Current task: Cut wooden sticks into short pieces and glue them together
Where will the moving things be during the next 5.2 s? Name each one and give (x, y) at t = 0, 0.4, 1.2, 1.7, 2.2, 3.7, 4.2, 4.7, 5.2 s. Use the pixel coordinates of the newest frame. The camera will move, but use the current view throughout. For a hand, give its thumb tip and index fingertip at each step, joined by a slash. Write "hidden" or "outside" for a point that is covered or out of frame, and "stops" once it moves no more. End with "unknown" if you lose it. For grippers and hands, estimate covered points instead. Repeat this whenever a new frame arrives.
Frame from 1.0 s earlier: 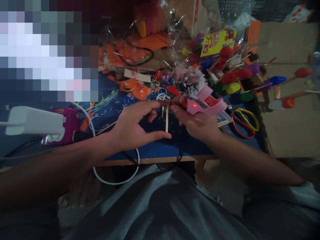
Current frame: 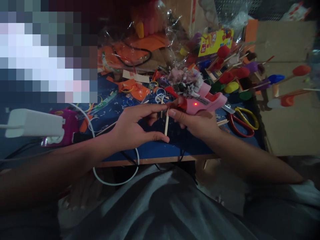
short wooden stick piece: (167, 123) (167, 122) (163, 116) (163, 112) (163, 111) (161, 114) (160, 113) (161, 114) (163, 122)
pink hot glue gun: (200, 97) (200, 97) (204, 103) (206, 107) (203, 105) hidden (200, 105) (204, 102) (203, 99)
left hand: (172, 144)/(169, 111) (171, 142)/(168, 111) (163, 125)/(175, 108) (162, 113)/(177, 116) (157, 104)/(173, 123) (160, 105)/(167, 128) (157, 102)/(169, 125) (158, 108)/(169, 123) (161, 131)/(172, 126)

